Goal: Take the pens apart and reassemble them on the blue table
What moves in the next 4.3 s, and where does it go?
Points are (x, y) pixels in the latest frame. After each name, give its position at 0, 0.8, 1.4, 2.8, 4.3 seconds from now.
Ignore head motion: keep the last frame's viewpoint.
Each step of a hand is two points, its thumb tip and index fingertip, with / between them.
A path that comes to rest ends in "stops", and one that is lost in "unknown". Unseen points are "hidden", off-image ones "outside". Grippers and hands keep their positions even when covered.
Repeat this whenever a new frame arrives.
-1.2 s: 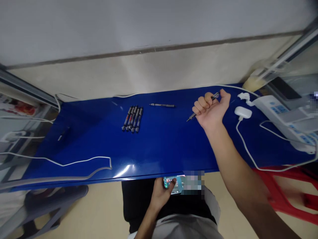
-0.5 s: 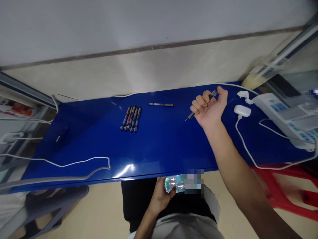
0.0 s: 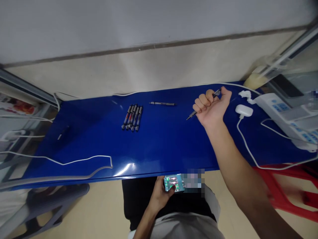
left hand: (173, 186)/(170, 175) (181, 176)/(179, 166) (187, 172)/(183, 163) (175, 188)/(176, 180) (182, 173)/(177, 167)

